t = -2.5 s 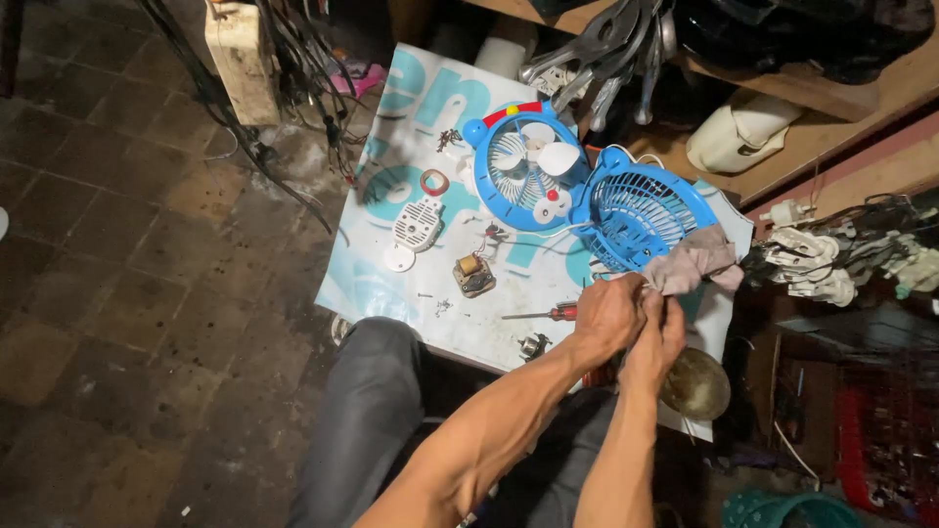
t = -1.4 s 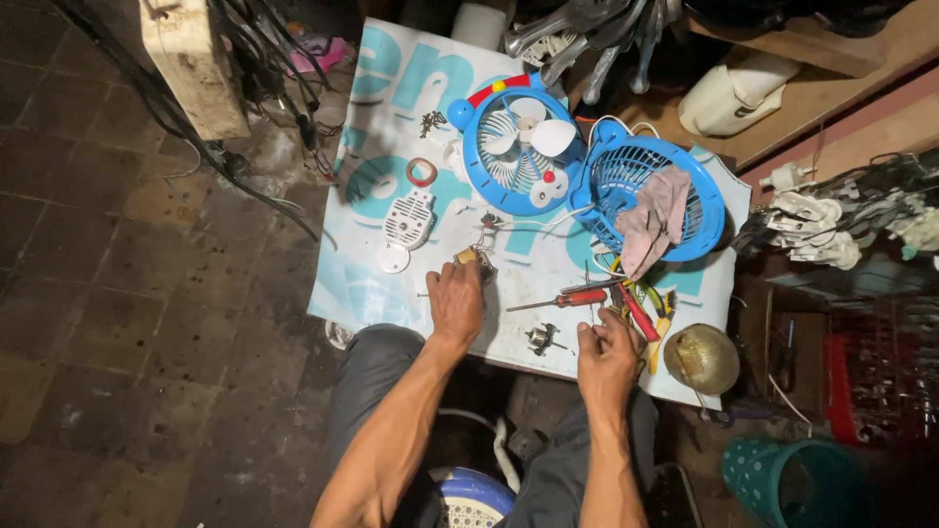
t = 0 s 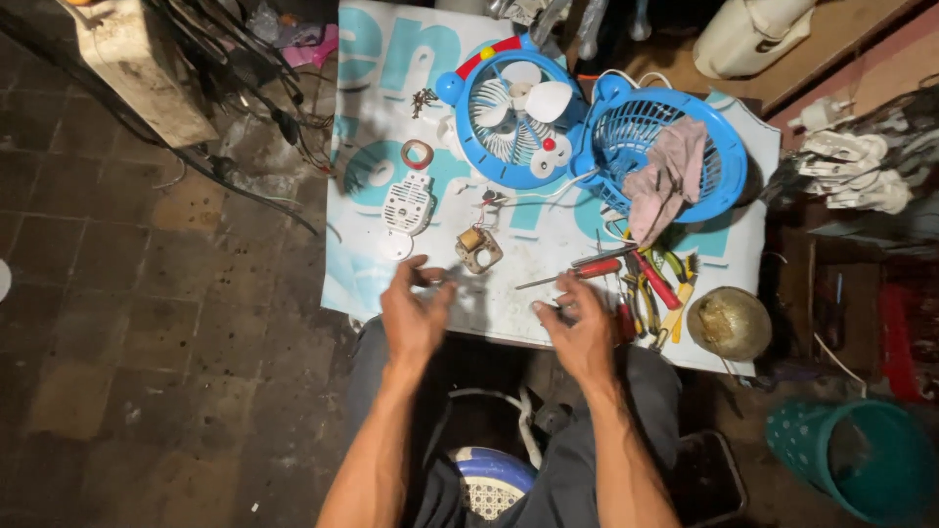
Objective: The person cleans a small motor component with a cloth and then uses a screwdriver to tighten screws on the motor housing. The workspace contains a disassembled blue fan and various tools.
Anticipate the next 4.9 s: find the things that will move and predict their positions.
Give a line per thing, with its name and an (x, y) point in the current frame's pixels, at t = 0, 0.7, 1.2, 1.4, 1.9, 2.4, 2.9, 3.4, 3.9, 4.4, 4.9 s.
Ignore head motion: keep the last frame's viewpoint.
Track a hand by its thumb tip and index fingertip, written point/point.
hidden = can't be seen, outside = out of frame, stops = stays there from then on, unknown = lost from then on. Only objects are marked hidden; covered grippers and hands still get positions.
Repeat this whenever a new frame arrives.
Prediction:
pink cloth: (665, 179) (665, 179) (673, 169) (631, 238) (562, 300) (569, 267) (512, 243) (549, 223) (533, 239) (563, 223) (525, 241)
motor stator with yellow coil: (478, 249) (478, 249) (478, 249) (478, 249) (478, 249) (481, 246) (496, 251) (512, 254) (509, 261) (496, 238) (488, 232)
left hand: (453, 287)/(429, 260) (500, 324)/(490, 284) (496, 299)/(484, 274) (513, 289)/(535, 265) (499, 309)/(508, 277) (485, 273)/(464, 244) (510, 274)/(489, 229) (517, 280)/(498, 230) (517, 283)/(509, 231) (511, 260)/(489, 213) (507, 253)/(476, 206)
right hand: (538, 306)/(558, 280) (617, 285)/(623, 276) (683, 204)/(688, 197) (640, 308)/(652, 292) (588, 321)/(609, 301) (572, 274)/(585, 262) (507, 239)/(511, 241) (574, 213)/(554, 226) (533, 231)/(532, 249) (586, 212)/(578, 207) (511, 229)/(513, 258)

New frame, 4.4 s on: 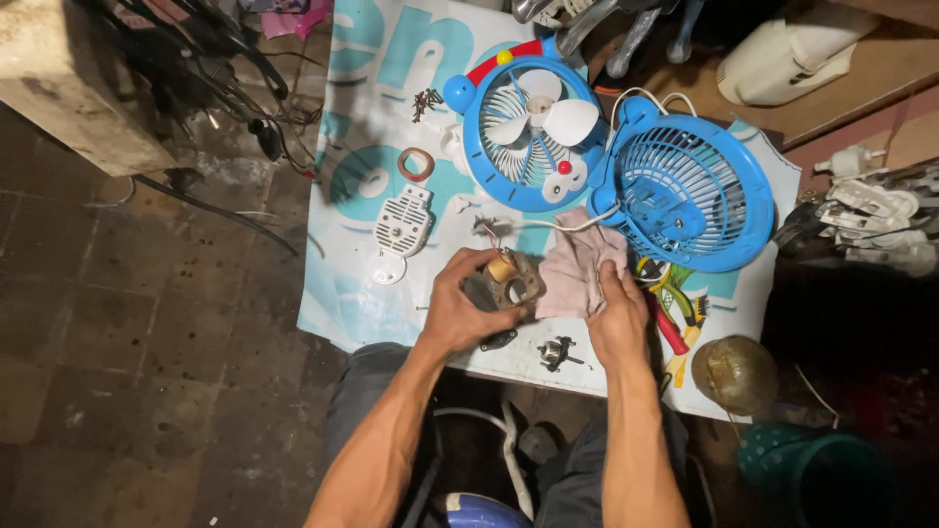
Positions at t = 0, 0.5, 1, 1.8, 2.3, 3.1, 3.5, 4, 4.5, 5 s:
pink cloth: (578, 265) (538, 289) (561, 267) (557, 284) (561, 289) (557, 294) (558, 284) (556, 302) (513, 315) (527, 310)
motor stator with yellow coil: (506, 282) (497, 275) (493, 280) (497, 277) (498, 273) (518, 281) (501, 262) (520, 289) (506, 266) (477, 246)
left hand: (524, 314)/(502, 257) (521, 305)/(488, 249) (515, 310)/(476, 245) (524, 307)/(467, 254) (523, 301)/(469, 250) (537, 310)/(507, 248) (478, 271)/(506, 260) (516, 300)/(534, 285) (498, 272)/(520, 256) (465, 258)/(490, 237)
right hand: (610, 262)/(599, 253) (528, 281)/(525, 310) (537, 300)/(540, 293) (553, 298)/(544, 296) (569, 273)/(551, 284) (554, 269)/(548, 299) (568, 259)/(560, 257) (538, 279)/(547, 275) (529, 293)/(524, 280) (559, 292)/(558, 275)

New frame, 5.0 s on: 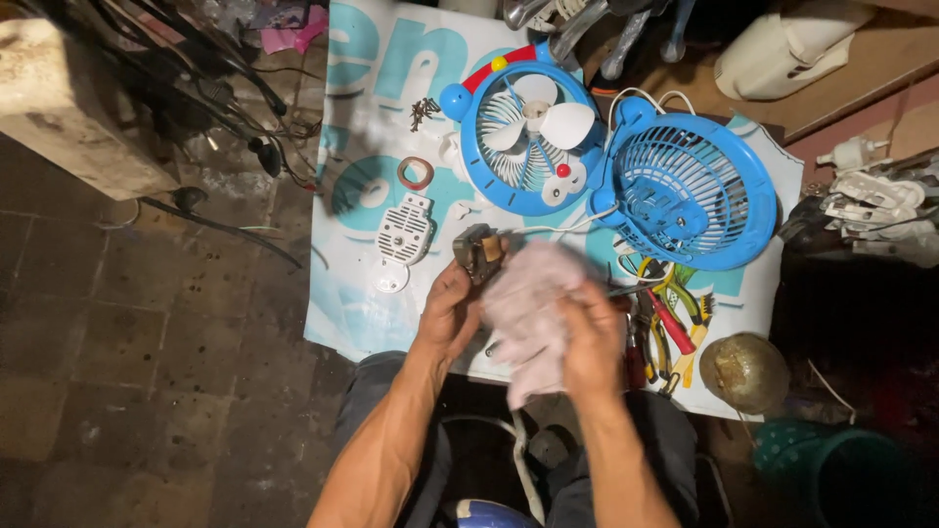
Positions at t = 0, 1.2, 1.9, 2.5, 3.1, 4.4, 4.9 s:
pink cloth: (530, 315) (619, 288) stops
motor stator with yellow coil: (478, 252) (567, 296) (569, 296) (569, 297) (534, 310) (522, 320) (528, 323)
black oval bearing bracket: (504, 345) (504, 345) (503, 339) (502, 333) (508, 313) (522, 321) (529, 325)
left hand: (466, 266)/(491, 243) (486, 354)/(499, 304) (487, 360)/(518, 333) (500, 369)/(506, 326) (518, 348)/(516, 282) (505, 350)/(514, 318) (520, 351)/(516, 322)
right hand: (561, 296)/(560, 279) (598, 279)/(572, 306) (600, 280)/(573, 307) (598, 280)/(569, 307) (559, 287)/(541, 314) (549, 291)/(512, 314) (554, 289)/(517, 318)

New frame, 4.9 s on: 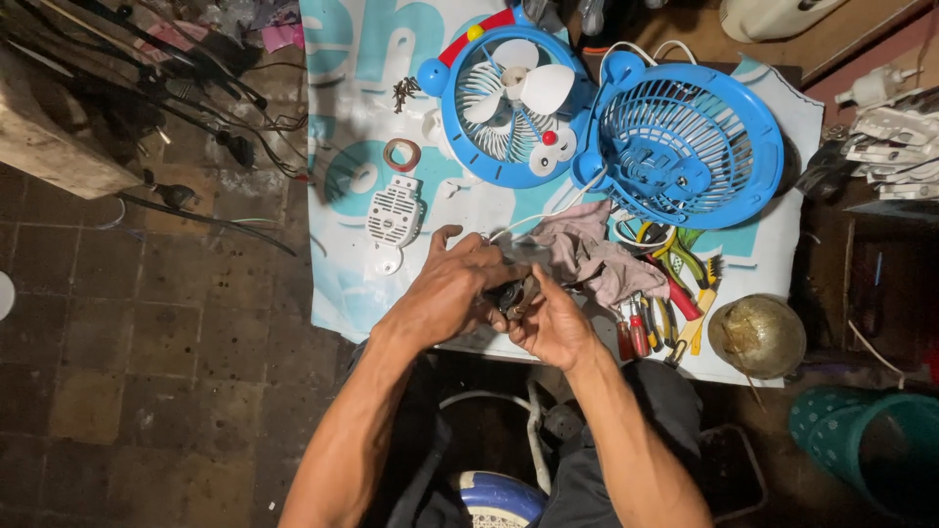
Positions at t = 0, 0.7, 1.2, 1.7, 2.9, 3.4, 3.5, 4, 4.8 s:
motor stator with yellow coil: (512, 295) (510, 288) (498, 274) (498, 275) (497, 285) (503, 276) stops
black oval bearing bracket: (508, 296) (508, 291) (508, 273) (508, 273) (491, 283) stops
left hand: (500, 323)/(494, 294) (504, 328)/(518, 269) (510, 312)/(500, 283) (506, 303)/(496, 281) (513, 314)/(486, 264) (479, 294)/(462, 266) (486, 296)/(471, 270) (483, 295)/(475, 277) (490, 298)/(483, 290)
right hand: (536, 259)/(503, 291) (536, 258)/(499, 287) (526, 263)/(495, 276) (521, 264)/(488, 278) (523, 252)/(489, 276) (527, 247)/(491, 268) (528, 245)/(490, 265) (514, 254)/(489, 264) (523, 253)/(492, 264)

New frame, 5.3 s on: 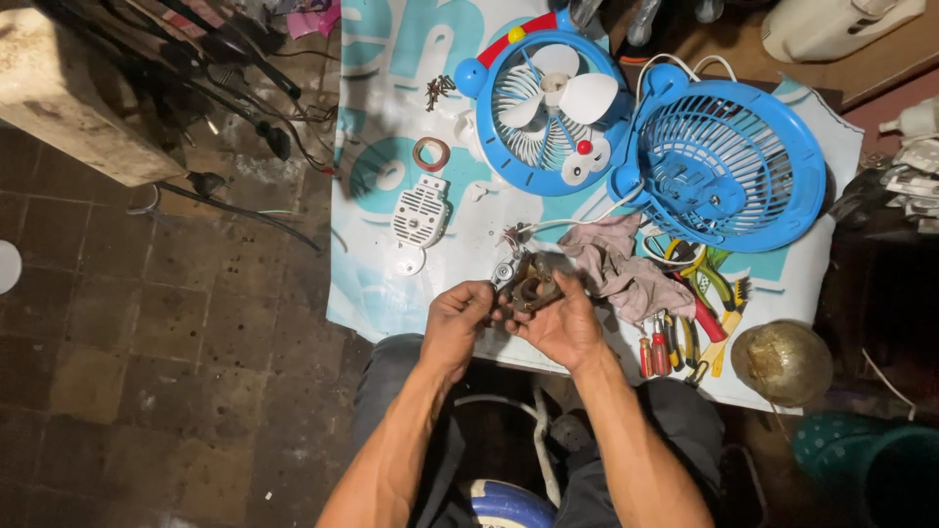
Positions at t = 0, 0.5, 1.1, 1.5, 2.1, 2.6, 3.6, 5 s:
motor stator with yellow coil: (531, 285) (527, 282) (521, 286) (521, 288) (521, 287) (524, 289) (531, 283) (478, 246)
black oval bearing bracket: (502, 274) (517, 290) (518, 299) (518, 301) (523, 297) (524, 294) (532, 284) (466, 238)
left hand: (493, 283)/(497, 297) (505, 293)/(508, 311) (505, 304)/(502, 315) (505, 307)/(499, 318) (506, 307)/(489, 302) (509, 300)/(509, 300) (533, 334)/(519, 295) (455, 250)/(460, 255)
right hand: (554, 265)/(535, 290) (552, 271)/(522, 278) (543, 278)/(518, 279) (543, 279)/(518, 290) (547, 275)/(521, 290) (546, 272)/(521, 293) (554, 261)/(513, 286) (609, 357)/(611, 342)

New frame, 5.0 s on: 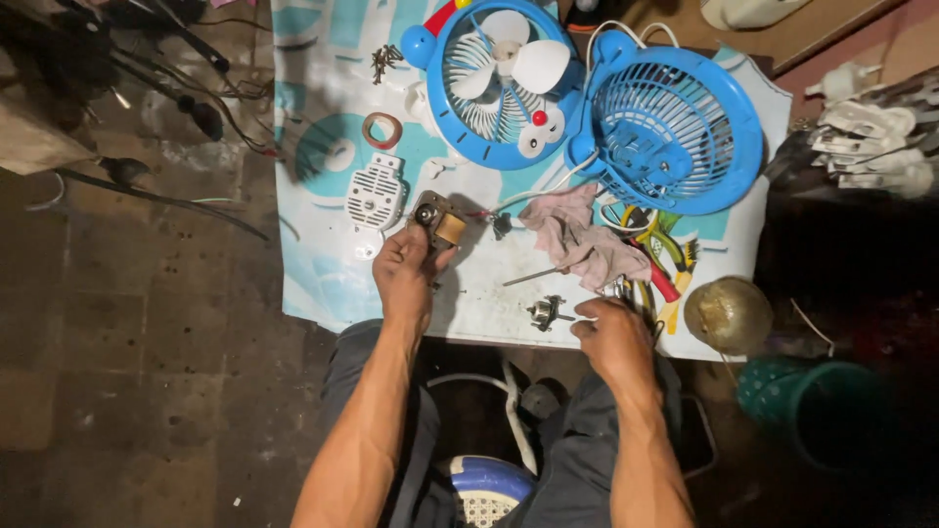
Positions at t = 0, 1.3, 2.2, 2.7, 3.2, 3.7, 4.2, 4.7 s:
motor stator with yellow coil: (440, 223) (478, 234) (493, 242) (496, 247) (488, 242) (488, 243) (481, 240) (488, 246)
metal rotor with shaft and bracket: (546, 312) (473, 240) (487, 242) stops
left hand: (417, 229)/(423, 234) (461, 244)/(459, 236) (473, 247)/(471, 238) (478, 250)/(475, 241) (472, 252)/(464, 235) (472, 253)/(467, 234) (462, 253)/(459, 241) (460, 242)/(467, 239)
right hand: (576, 325)/(577, 310) (497, 257)/(496, 257) (497, 253)/(494, 256) (500, 249)/(496, 254) (496, 258)/(498, 262) (495, 267)/(504, 267) (491, 265)/(493, 261) (508, 228)/(497, 209)

